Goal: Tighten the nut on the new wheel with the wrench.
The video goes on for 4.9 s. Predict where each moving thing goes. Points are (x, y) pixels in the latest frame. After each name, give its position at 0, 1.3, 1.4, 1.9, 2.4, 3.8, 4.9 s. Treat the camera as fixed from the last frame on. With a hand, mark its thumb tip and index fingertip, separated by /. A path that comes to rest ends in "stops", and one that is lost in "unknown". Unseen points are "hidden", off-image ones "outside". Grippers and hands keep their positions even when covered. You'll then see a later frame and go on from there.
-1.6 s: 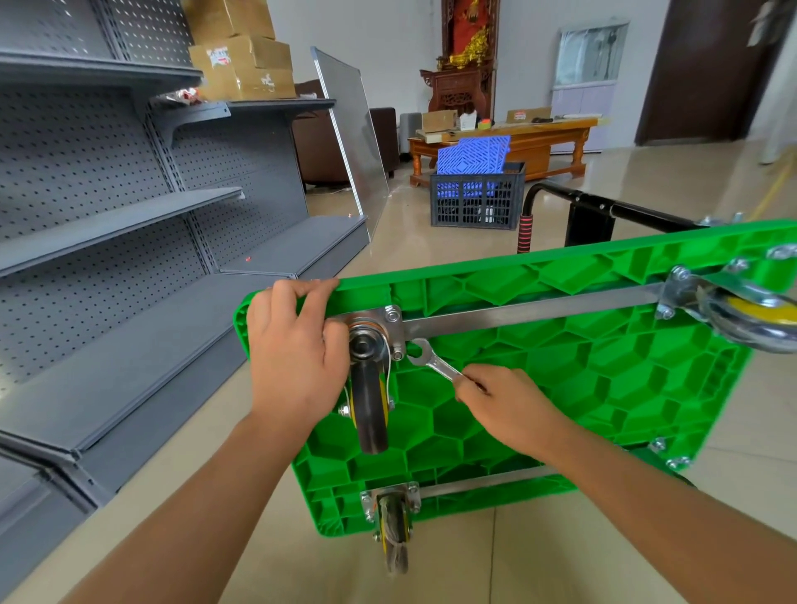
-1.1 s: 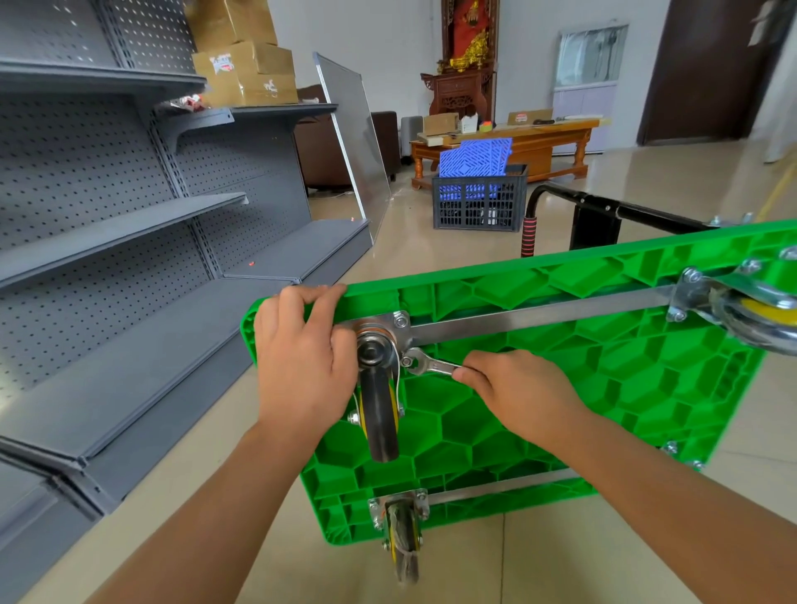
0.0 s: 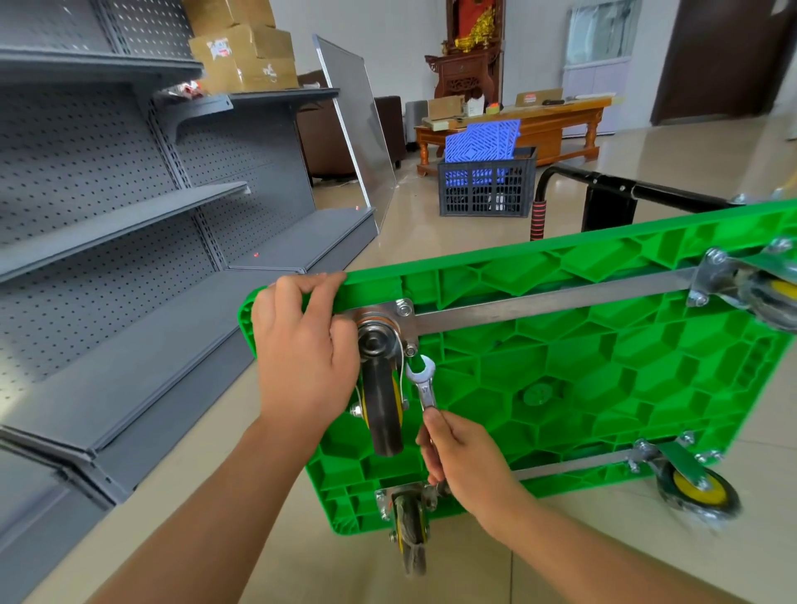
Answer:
silver open-ended wrench: (428, 401) (453, 351) (452, 347) (452, 342) (452, 335) (462, 360) (436, 379)
right hand: (425, 411)/(418, 450) (451, 346)/(477, 356) (452, 339)/(486, 347) (451, 337)/(500, 341) (446, 337)/(478, 330) (466, 352)/(507, 382) (439, 387)/(448, 424)

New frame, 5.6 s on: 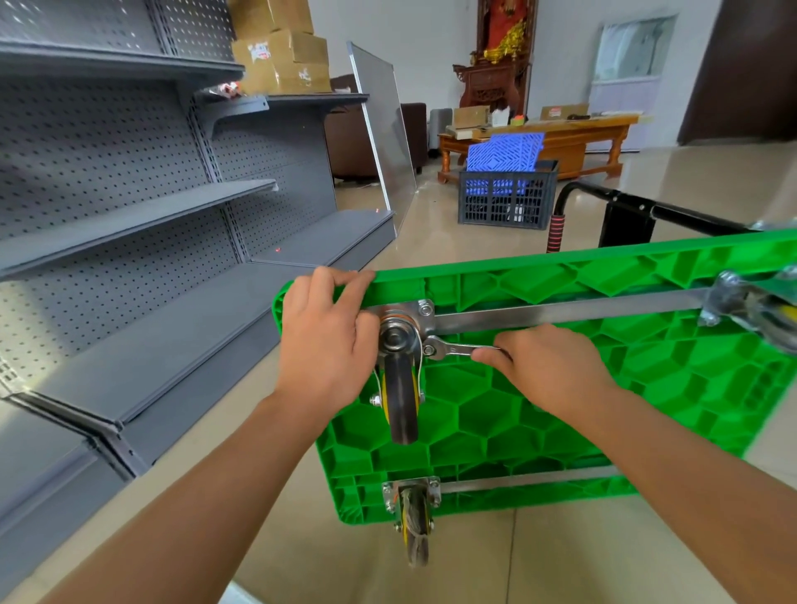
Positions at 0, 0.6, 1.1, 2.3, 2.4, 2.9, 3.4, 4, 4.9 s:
silver open-ended wrench: (470, 351) (464, 350) (461, 370) (326, 347) (329, 351) (337, 352) (336, 347) (339, 349) (336, 334)
left hand: (358, 303)/(363, 272) (352, 305)/(363, 272) (352, 310)/(360, 277) (312, 351)/(328, 381) (323, 359)/(329, 385) (340, 354)/(343, 371) (333, 350)/(337, 371) (340, 353)/(345, 374) (330, 331)/(325, 357)
right hand: (473, 344)/(514, 362) (477, 344)/(518, 365) (470, 375)/(496, 413) (452, 299)/(461, 261) stops

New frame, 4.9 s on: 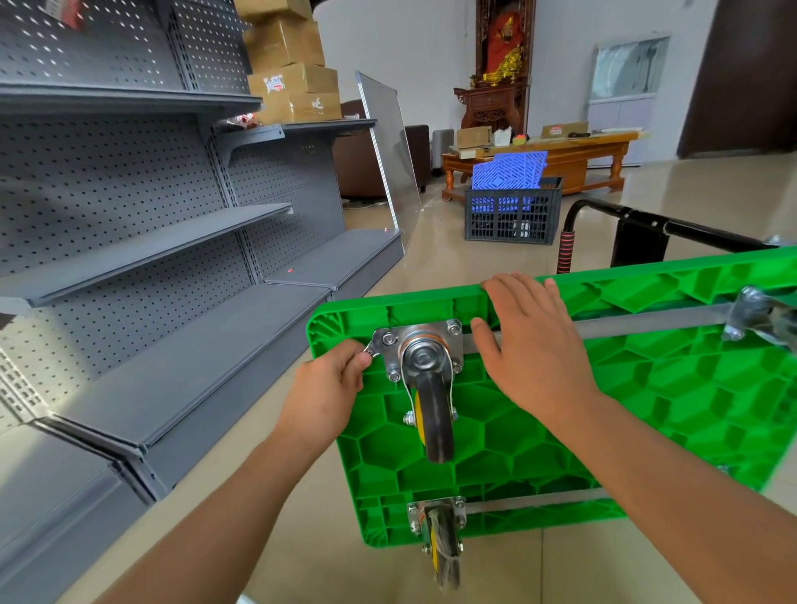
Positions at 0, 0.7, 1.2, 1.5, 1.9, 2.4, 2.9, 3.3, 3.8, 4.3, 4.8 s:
silver open-ended wrench: (367, 355) (358, 358) (367, 366) (371, 370) (379, 369) (363, 359) (347, 345) (342, 364) (374, 379) (359, 364) (336, 359)
left hand: (362, 352)/(358, 378) (352, 360)/(348, 385) (367, 368)/(377, 391) (370, 375)/(385, 378) (379, 371)/(386, 400) (360, 354)/(340, 399) (336, 344)/(316, 363) (329, 372)/(328, 391) (368, 391)/(374, 414) (353, 366)/(349, 387) (324, 368)/(324, 386)

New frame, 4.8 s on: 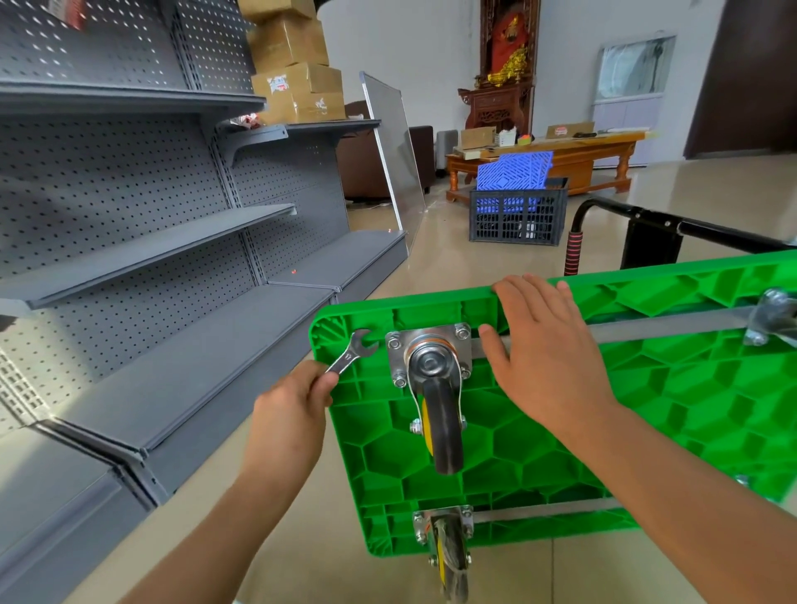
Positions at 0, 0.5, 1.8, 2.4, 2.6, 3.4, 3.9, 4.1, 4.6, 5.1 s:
silver open-ended wrench: (340, 364) (370, 381) (366, 381) (356, 342) (353, 351) (376, 378) (352, 345) (340, 358) (381, 378) (363, 362)
left hand: (327, 373)/(328, 392) (366, 389)/(372, 410) (360, 390)/(363, 414) (345, 339)/(330, 351) (340, 350)/(331, 363) (373, 385)/(381, 403) (339, 351)/(329, 361) (333, 363)/(335, 382) (377, 384)/(388, 396) (355, 362)/(352, 387)

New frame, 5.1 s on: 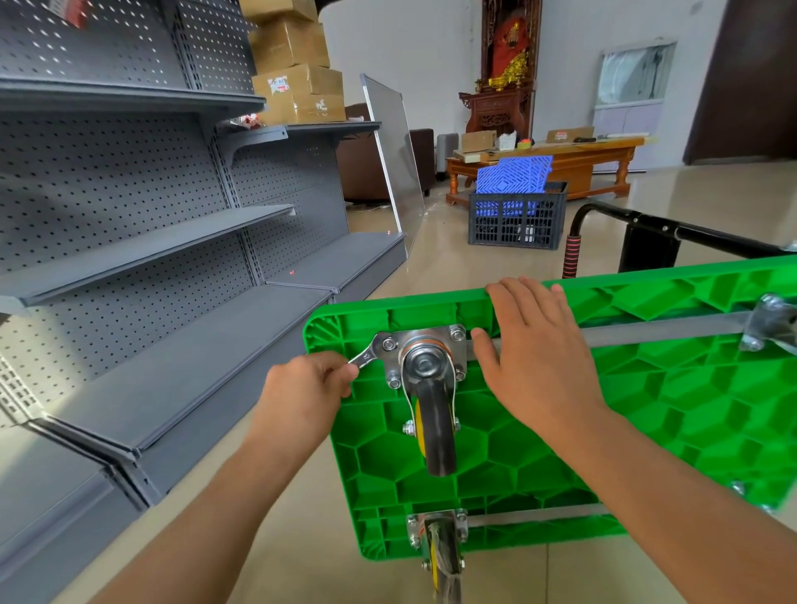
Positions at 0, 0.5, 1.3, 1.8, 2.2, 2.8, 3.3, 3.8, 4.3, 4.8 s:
silver open-ended wrench: (357, 362) (349, 363) (376, 379) (351, 353) (347, 373) (371, 377) (375, 374) (350, 369) (340, 358) (358, 384)
left hand: (349, 363)/(345, 388) (339, 363)/(333, 378) (371, 388)/(383, 399) (343, 351)/(331, 365) (337, 383)/(341, 406) (368, 385)/(378, 404) (372, 376)/(369, 428) (342, 374)/(315, 404) (325, 358)/(307, 368) (351, 395)/(336, 430)

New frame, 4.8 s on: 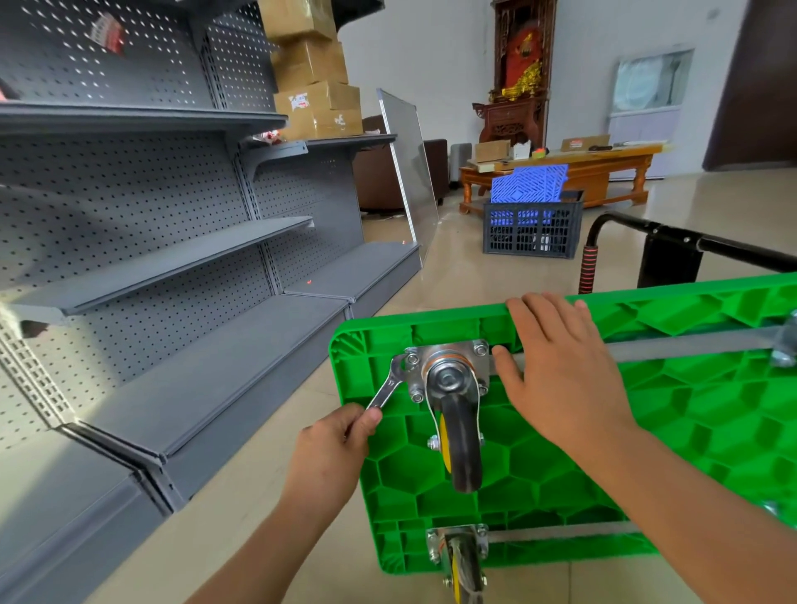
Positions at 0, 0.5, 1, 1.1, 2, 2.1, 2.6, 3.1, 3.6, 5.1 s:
silver open-ended wrench: (381, 396) (394, 389) (387, 398) (388, 397) (385, 396) (383, 398) (385, 397) (382, 389) (366, 385) (368, 375)
left hand: (374, 407)/(360, 442) (390, 404)/(390, 440) (383, 422)/(340, 410) (385, 423)/(346, 395) (369, 413)/(355, 448) (365, 417)/(353, 454) (381, 412)/(367, 458) (373, 397)/(348, 440) (357, 404)/(335, 355) (316, 413)/(347, 367)

